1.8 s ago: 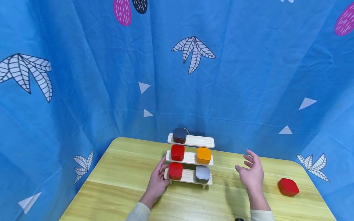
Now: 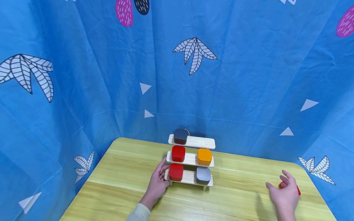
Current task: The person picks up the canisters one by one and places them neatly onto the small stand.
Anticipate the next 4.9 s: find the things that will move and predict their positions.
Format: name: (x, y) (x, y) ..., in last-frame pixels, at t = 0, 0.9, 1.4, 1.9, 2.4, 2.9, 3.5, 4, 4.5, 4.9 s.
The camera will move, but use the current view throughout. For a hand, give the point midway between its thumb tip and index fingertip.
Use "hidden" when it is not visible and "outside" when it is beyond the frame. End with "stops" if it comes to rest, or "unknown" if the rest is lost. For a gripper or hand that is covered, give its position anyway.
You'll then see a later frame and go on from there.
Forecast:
right hand: (275, 175) (286, 183) (290, 187) (292, 187) (290, 186) (289, 185) (292, 186) (293, 187) (290, 183) (287, 180)

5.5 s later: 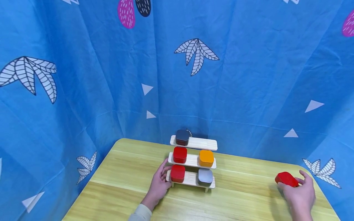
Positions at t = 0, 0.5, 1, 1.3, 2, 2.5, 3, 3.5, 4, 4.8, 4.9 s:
red square canister: (287, 180) (284, 174) (275, 167) (269, 164) (257, 158) (248, 154) (241, 149) (232, 147) (225, 144) (215, 142) (214, 142)
right hand: (290, 175) (288, 169) (281, 161) (275, 159) (261, 154) (252, 149) (243, 144) (235, 142) (228, 140) (217, 138) (216, 138)

